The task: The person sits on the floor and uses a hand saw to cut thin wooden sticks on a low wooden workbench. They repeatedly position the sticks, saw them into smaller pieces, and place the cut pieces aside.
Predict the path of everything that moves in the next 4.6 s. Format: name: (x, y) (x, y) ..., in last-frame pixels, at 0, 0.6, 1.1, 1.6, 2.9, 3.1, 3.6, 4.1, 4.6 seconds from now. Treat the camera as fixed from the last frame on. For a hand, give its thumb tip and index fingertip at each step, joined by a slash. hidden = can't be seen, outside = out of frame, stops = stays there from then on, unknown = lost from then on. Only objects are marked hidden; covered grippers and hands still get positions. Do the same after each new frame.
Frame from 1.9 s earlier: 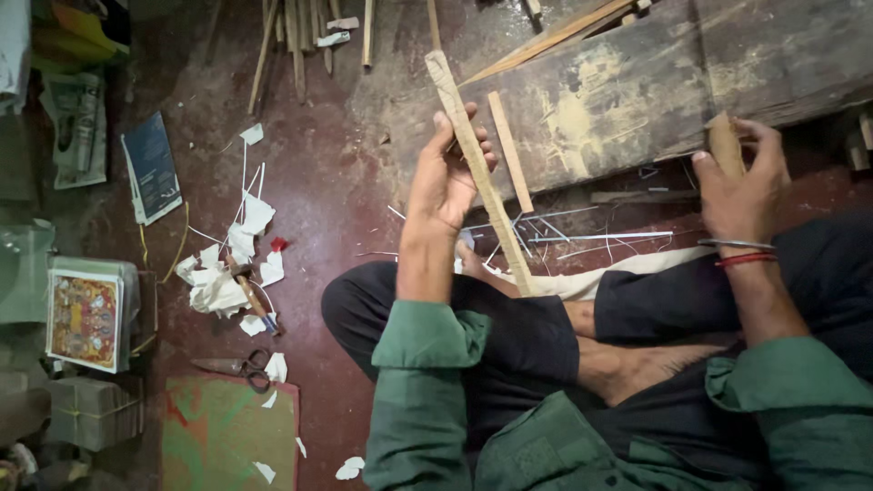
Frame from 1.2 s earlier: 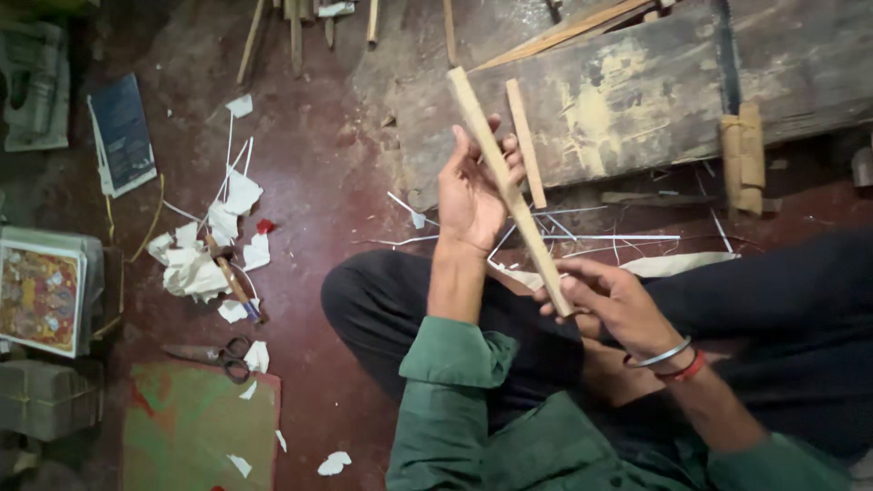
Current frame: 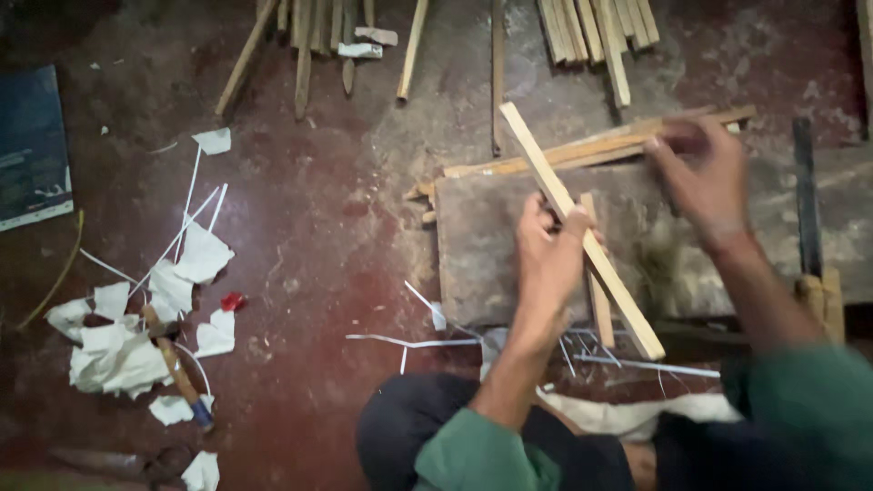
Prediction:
short wooden stick: (581, 229) (561, 227) (564, 218) (529, 212) (468, 208) (476, 209) (481, 209) (620, 95) hidden
short wooden stick: (610, 44) (614, 38) (623, 152) (536, 185) (472, 189) (480, 189) (490, 194) (635, 71) hidden
short wooden stick: (413, 41) (413, 41) (413, 41) (413, 41) (442, 8) (466, 49) (579, 118) (751, 333) (613, 321)
left hand: (583, 213)/(571, 198) (562, 203)/(549, 189) (585, 203)/(565, 176) (550, 204)/(545, 192) (479, 192)/(476, 183) (486, 196)/(481, 186) (491, 193)/(484, 188) (629, 104)/(610, 92) (627, 303)/(620, 278)
right hand: (645, 150)/(659, 132) (636, 151)/(615, 137) (644, 310)/(641, 275) (614, 277)/(617, 248) (468, 100)/(472, 88) (511, 108)/(496, 100) (638, 200)/(616, 180) (756, 429)/(735, 389) (748, 380)/(731, 357)

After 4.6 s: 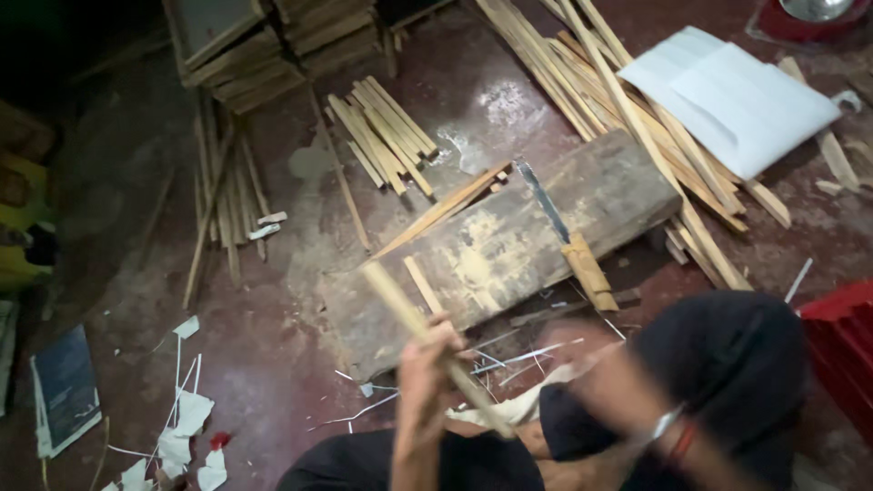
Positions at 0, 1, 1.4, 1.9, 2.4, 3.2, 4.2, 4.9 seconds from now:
short wooden stick: (439, 349) (429, 443) (432, 474) outside outside (416, 404) outside (321, 469)
long wooden strip: (634, 116) (646, 106) (599, 162) (485, 234) (374, 323) (375, 318) (407, 321) (764, 98)
left hand: (441, 332)/(446, 316) (445, 384)/(449, 375) (456, 418)/(462, 411) (445, 436)/(450, 426) (437, 446)/(440, 428) (452, 407)/(439, 377) (442, 436)/(441, 413) (335, 482)/(339, 450)
right hand: (583, 353)/(569, 340) (715, 185)/(704, 212) (704, 261)/(676, 282) (621, 336)/(622, 322) (466, 307)/(465, 286) (542, 297)/(544, 270) (513, 295)/(526, 287) (796, 173)/(802, 179)

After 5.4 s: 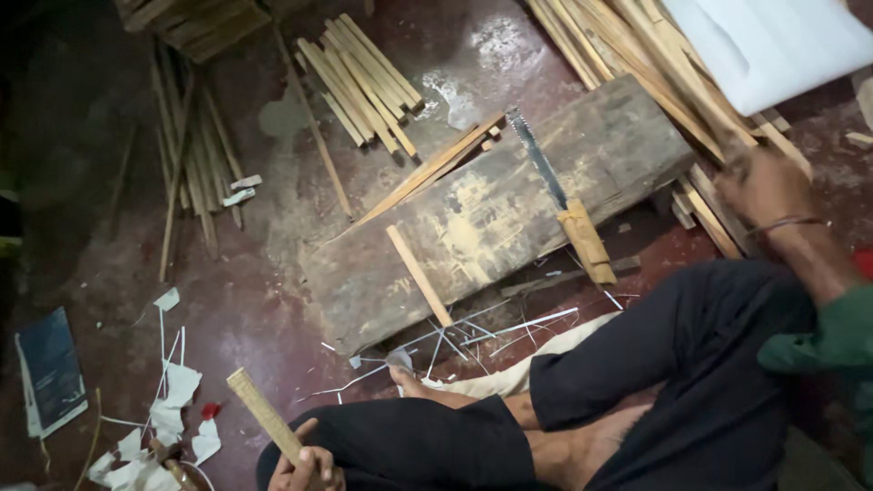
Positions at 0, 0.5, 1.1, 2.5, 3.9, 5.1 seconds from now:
short wooden stick: (293, 450) (306, 452) (370, 415) (463, 346) (420, 268) (462, 245)
long wooden strip: hidden (661, 79) (646, 85) (334, 252) (275, 299) (308, 291)
left hand: (306, 453)/(311, 420) (315, 452)/(318, 420) (373, 408)/(377, 377) (452, 356)/(457, 313) (421, 268)/(424, 235) (416, 265)/(421, 234)
right hand: (730, 183)/(750, 162) (731, 166)/(740, 173) (703, 150)/(679, 181) (611, 297)/(611, 279) (502, 242)/(494, 208) (557, 207)/(558, 177)

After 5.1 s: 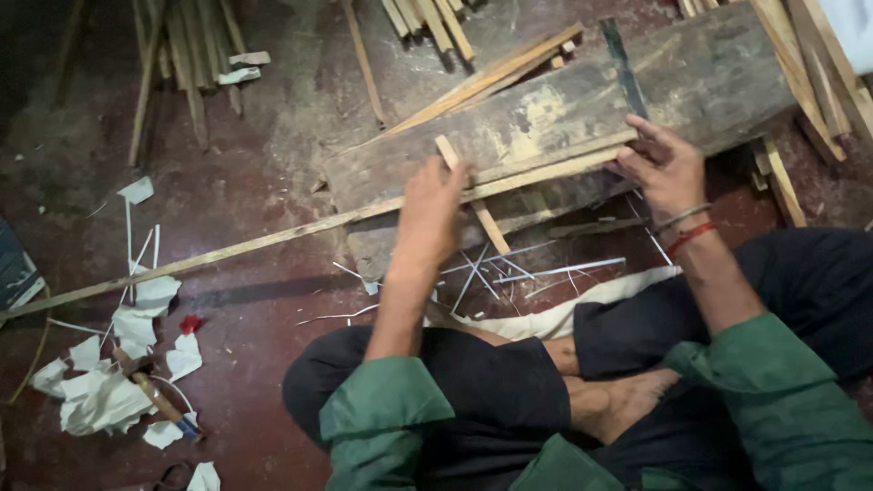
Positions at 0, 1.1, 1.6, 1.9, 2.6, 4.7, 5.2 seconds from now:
short wooden stick: (511, 184) (513, 176) (536, 168) (519, 170) (546, 166) (500, 167) (473, 183)
long wooden strip: (327, 222) (319, 227) (384, 203) (466, 172) (495, 189) (602, 110) (605, 90)
left hand: (458, 203)/(468, 168) (435, 199)/(440, 180) (449, 202)/(460, 164) (443, 200)/(457, 161) (478, 211)/(474, 194) (420, 206)/(419, 201) (393, 220)/(392, 204)
right hand: (626, 151)/(631, 117) (623, 154)/(615, 117) (665, 124)/(659, 101) (707, 107)/(700, 87) (632, 159)/(632, 139) unknown

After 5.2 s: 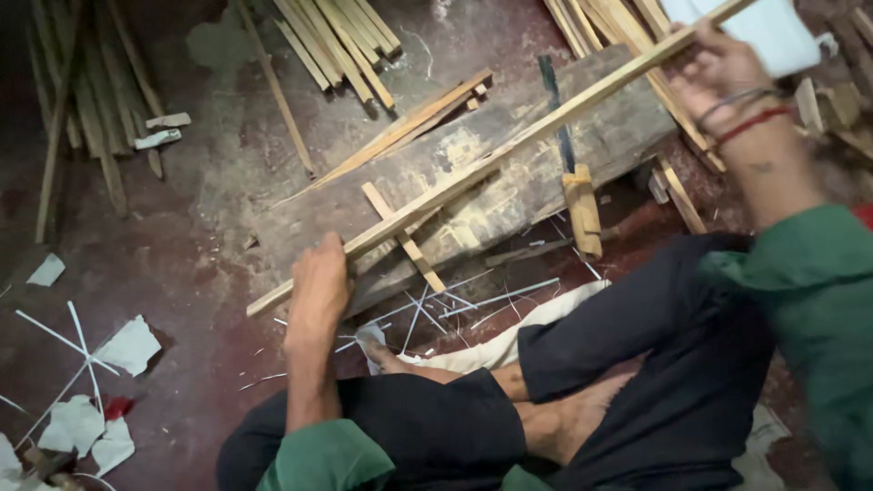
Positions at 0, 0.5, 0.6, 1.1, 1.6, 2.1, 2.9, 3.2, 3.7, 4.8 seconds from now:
short wooden stick: (416, 225) (422, 204) (431, 200) (443, 214) (445, 213) (447, 211) (453, 206) (449, 216) (440, 204) (429, 207)
long wooden strip: (525, 136) (572, 133) (566, 141) (560, 149) (530, 142) (533, 143) (534, 140) (530, 144) (520, 148) (506, 152)
left hand: (340, 267)/(337, 251) (351, 264)/(345, 257) (361, 262)/(355, 254) (380, 271)/(370, 252) (361, 261)/(344, 214) (382, 267)/(332, 204) (377, 246)/(365, 230) (366, 238)/(362, 228) (362, 242)/(350, 231) (364, 249)/(341, 238)
right hand: (708, 30)/(695, 35) (650, 98)/(647, 92) (630, 117)/(631, 109) (514, 186)/(503, 172) (510, 158)/(500, 148) (506, 175)/(492, 154) (517, 189)/(514, 168) (514, 194)/(510, 186) (519, 174)/(515, 170) (504, 175)/(503, 171)

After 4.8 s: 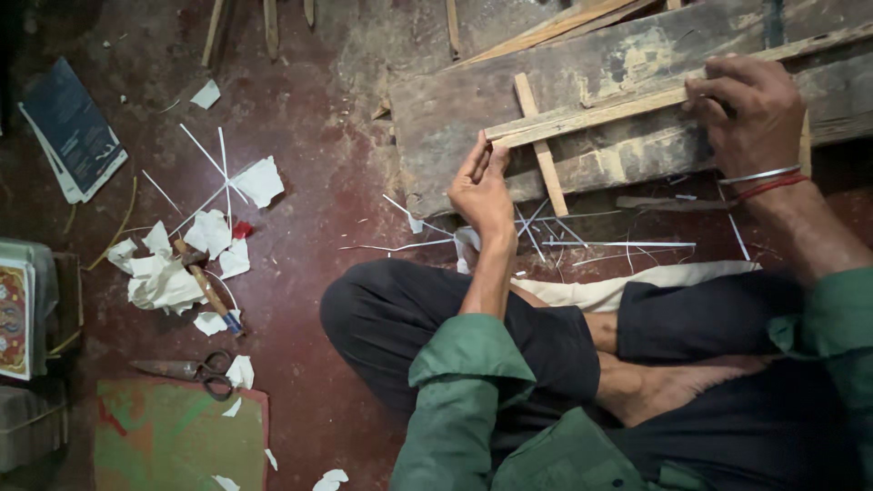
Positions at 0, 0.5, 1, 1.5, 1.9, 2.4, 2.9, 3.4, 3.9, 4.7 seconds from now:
short wooden stick: (589, 119) (591, 117) (591, 117) (592, 116) (594, 116) (595, 111) (523, 141) (472, 162) (495, 154) (500, 158)
long wooden strip: (723, 68) (727, 68) (735, 63) (737, 64) (737, 63) (742, 53) (692, 75) (646, 90) (653, 98) (653, 91)
small wooden support strip: (542, 146) (542, 146) (542, 146) (542, 146) (542, 146) (542, 146) (542, 146) (542, 146) (558, 139) (570, 134)
left hand: (501, 149)/(481, 130) (497, 146)/(483, 131) (507, 148)/(486, 132) (507, 145)/(488, 132) (507, 145)/(487, 132) (517, 153)/(507, 104) (413, 168)/(424, 145) (505, 162)/(513, 121) (515, 162)/(532, 124) (527, 169)/(538, 125)
right hand: (702, 100)/(704, 94) (691, 103)/(697, 92) (696, 93)/(701, 91) (692, 95)/(702, 91) (692, 90)/(701, 80) (706, 100)/(708, 67) (598, 115)/(596, 93) (561, 149)/(549, 121) (554, 200)/(574, 182) (595, 160)/(613, 123)

